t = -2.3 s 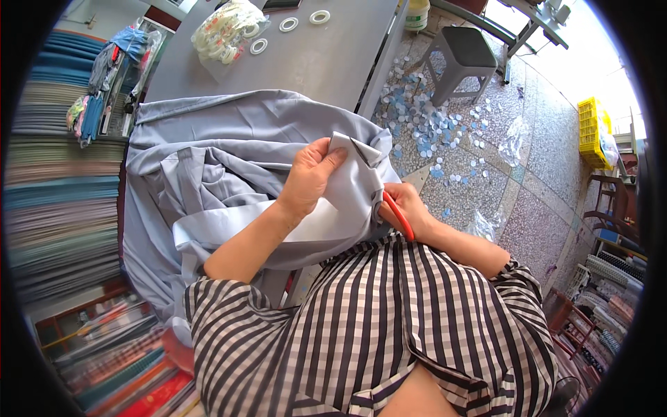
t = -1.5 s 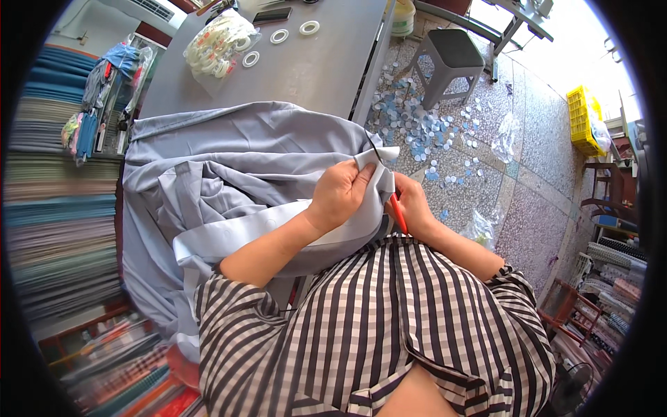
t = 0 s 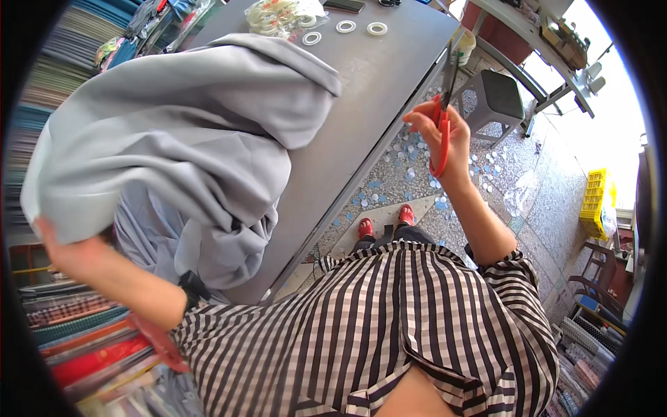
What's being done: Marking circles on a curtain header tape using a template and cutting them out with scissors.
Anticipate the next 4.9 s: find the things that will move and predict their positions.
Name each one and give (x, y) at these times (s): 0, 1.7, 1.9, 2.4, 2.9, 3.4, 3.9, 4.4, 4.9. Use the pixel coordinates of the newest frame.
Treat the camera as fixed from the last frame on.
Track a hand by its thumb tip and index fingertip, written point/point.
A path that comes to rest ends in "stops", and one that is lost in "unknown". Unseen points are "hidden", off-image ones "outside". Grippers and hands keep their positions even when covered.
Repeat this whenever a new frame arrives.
red-handled scissors: (445, 113) (352, 174) (361, 180) (376, 166) (394, 185) (394, 189) (390, 191) (378, 194) (376, 190)
grey curtain with white header tape: (182, 156) (207, 173) (216, 162) (230, 150) (243, 143) (243, 145) (240, 147) (239, 149) (238, 157)
left hand: (45, 211)/(53, 193) (289, 172)/(280, 166) (299, 156)/(289, 154) (315, 140)/(313, 140) (349, 140)/(346, 142) (356, 146)/(349, 148) (353, 147)/(346, 148) (350, 145)/(348, 147) (341, 137)/(344, 139)
right hand: (413, 115)/(416, 111) (319, 181)/(324, 172) (336, 179)/(344, 173) (349, 172)/(354, 173) (385, 192)/(394, 200) (389, 205)/(401, 201) (381, 206)/(396, 206) (372, 202)/(380, 208) (365, 194)/(367, 199)

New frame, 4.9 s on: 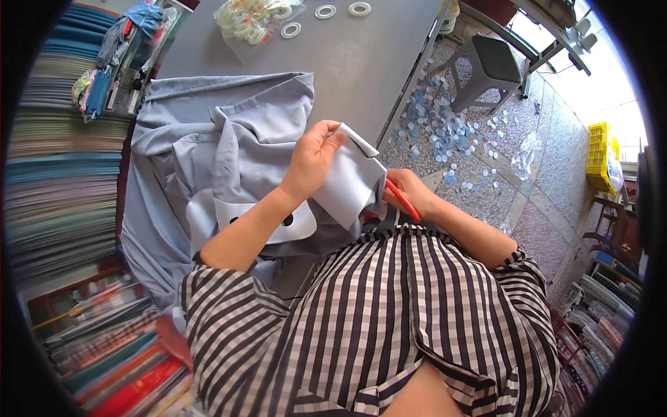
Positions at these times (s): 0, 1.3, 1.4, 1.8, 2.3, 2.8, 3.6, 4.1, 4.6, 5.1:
red-handled scissors: (388, 183) (402, 188) (408, 174) (408, 121) (416, 116) (444, 101) (344, 157) (397, 162) (403, 162) (402, 165)
grey curtain with white header tape: (235, 177) (238, 179) (239, 180) (232, 183) (229, 195) (238, 172) (230, 186) (240, 183) (243, 178) (244, 174)
left hand: (343, 134)/(346, 135) (371, 147)/(362, 155) (364, 141)/(356, 143) (354, 183)/(346, 162) (297, 144)/(279, 119) (329, 187)/(326, 165) (328, 187)/(329, 175) (336, 173)/(329, 166) (342, 158)/(344, 151) (353, 148)/(347, 146)
right hand: (378, 190)/(379, 194) (387, 183)/(384, 194) (391, 171)/(384, 181) (383, 132)/(382, 135) (393, 119)/(382, 116) (421, 108)/(411, 101) (338, 172)/(341, 179) (372, 169)/(374, 160) (378, 176)/(382, 177) (378, 174)/(384, 175)

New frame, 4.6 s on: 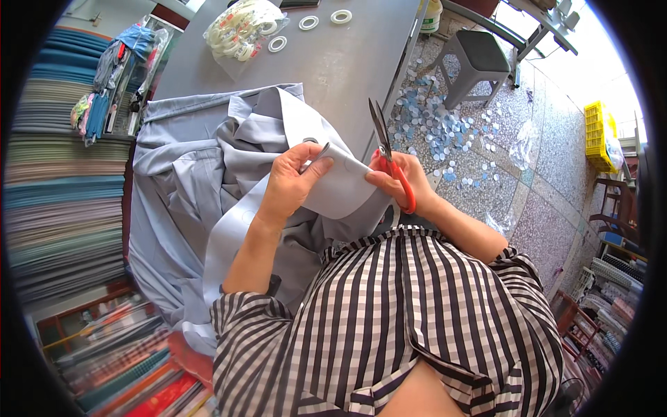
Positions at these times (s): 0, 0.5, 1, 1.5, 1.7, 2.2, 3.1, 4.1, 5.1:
red-handled scissors: (391, 161) (391, 164) (398, 168) (407, 176) (405, 178) (403, 177) (396, 180) (401, 185) (414, 130)
left hand: (330, 161)/(332, 155) (340, 151)/(335, 150) (339, 134)/(336, 139) (356, 137)/(350, 143) (354, 138)/(349, 143) (354, 140)/(344, 145) (359, 134)/(357, 139) (372, 146)/(381, 149) (348, 127)/(331, 101)
right hand: (367, 177)/(372, 177) (367, 175)/(373, 175) (379, 184)/(386, 189) (405, 195)/(412, 191) (404, 198)/(412, 191) (402, 197)/(411, 187) (390, 191)/(400, 198) (391, 187)/(386, 192) (387, 140)/(382, 136)

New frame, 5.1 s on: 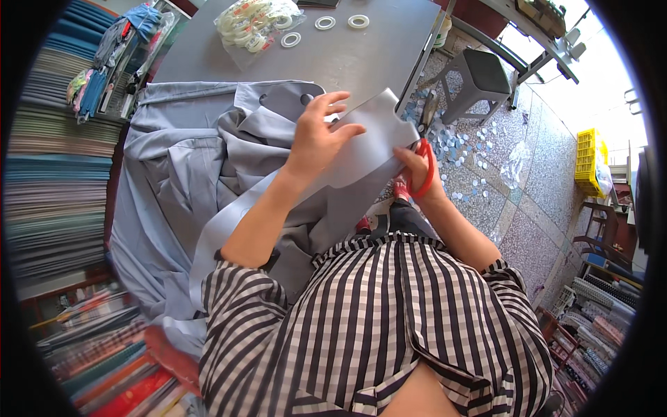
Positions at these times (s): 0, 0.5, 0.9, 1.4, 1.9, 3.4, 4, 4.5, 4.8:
red-handled scissors: (423, 141) (398, 123) (383, 206) (379, 173) (382, 177) (394, 200) (381, 196) (369, 193) (367, 204)
grey curtain with white header tape: (240, 182) (229, 187) (228, 189) (235, 186) (234, 188) (231, 191) (232, 186) (229, 195) (224, 197)
left hand: (363, 131)/(347, 103) (343, 211)/(346, 190) (338, 184)/(330, 161) (330, 169)/(323, 162) (330, 165)/(334, 163) (352, 166)/(341, 168) (344, 156)/(342, 160) (329, 151)/(331, 151) (336, 169)/(341, 167)
right hand: (397, 148)/(391, 144) (376, 136)/(370, 132) (335, 193)/(327, 186) (358, 184)/(362, 178) (363, 189)/(367, 188) (389, 219)/(404, 211) (375, 207)/(384, 210) (359, 200)/(362, 204) (359, 209)/(357, 212)

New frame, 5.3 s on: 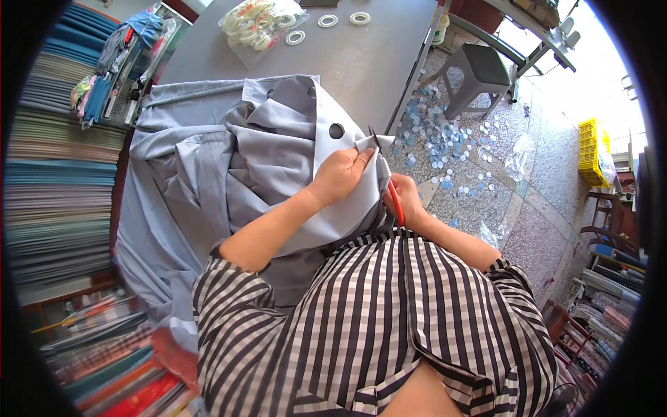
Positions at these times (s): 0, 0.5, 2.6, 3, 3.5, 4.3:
red-handled scissors: (391, 187) (411, 158) (393, 161) (401, 167) (420, 176) (413, 178)
grey curtain with white header tape: (242, 182) (246, 181) (241, 175) (249, 170) (254, 171) (253, 174)
left hand: (370, 150)/(369, 163) (364, 132)/(352, 134) (341, 144)/(342, 142) (354, 135)/(353, 133) (370, 145)/(366, 141) (362, 148)/(360, 142)
right hand: (382, 187)/(380, 191) (396, 157)/(393, 175) (372, 170)/(378, 169) (386, 177)/(394, 185) (422, 197)/(422, 189) (410, 196)/(426, 192)

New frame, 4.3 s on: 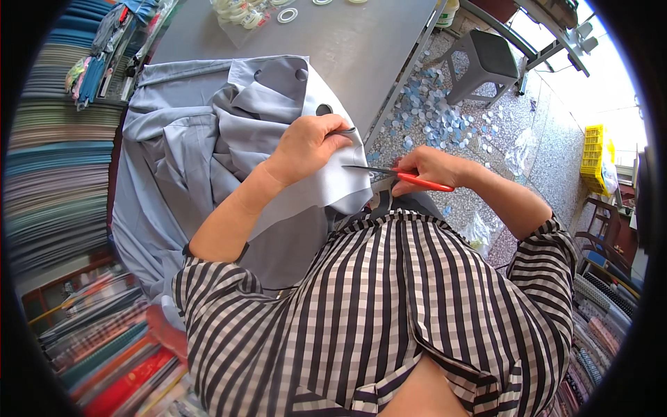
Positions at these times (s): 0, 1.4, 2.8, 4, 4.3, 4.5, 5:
red-handled scissors: (399, 174) (378, 189) (403, 133) (398, 129) (400, 144) (398, 147) (398, 163)
grey curtain with white header tape: (229, 167) (232, 160) (228, 163) (229, 156) stops
left hand: (344, 141)/(344, 133) (345, 149)/(351, 142) (304, 188)/(310, 173) (334, 141)/(330, 129) (341, 128)/(342, 117) (341, 124)/(343, 123) (354, 127)/(352, 125)
right hand: (394, 194)/(413, 189) (363, 181)/(367, 186) (378, 144)/(375, 138) (370, 137)/(370, 137) (372, 146)/(380, 148) (372, 150)/(380, 150) (380, 176)/(385, 178)

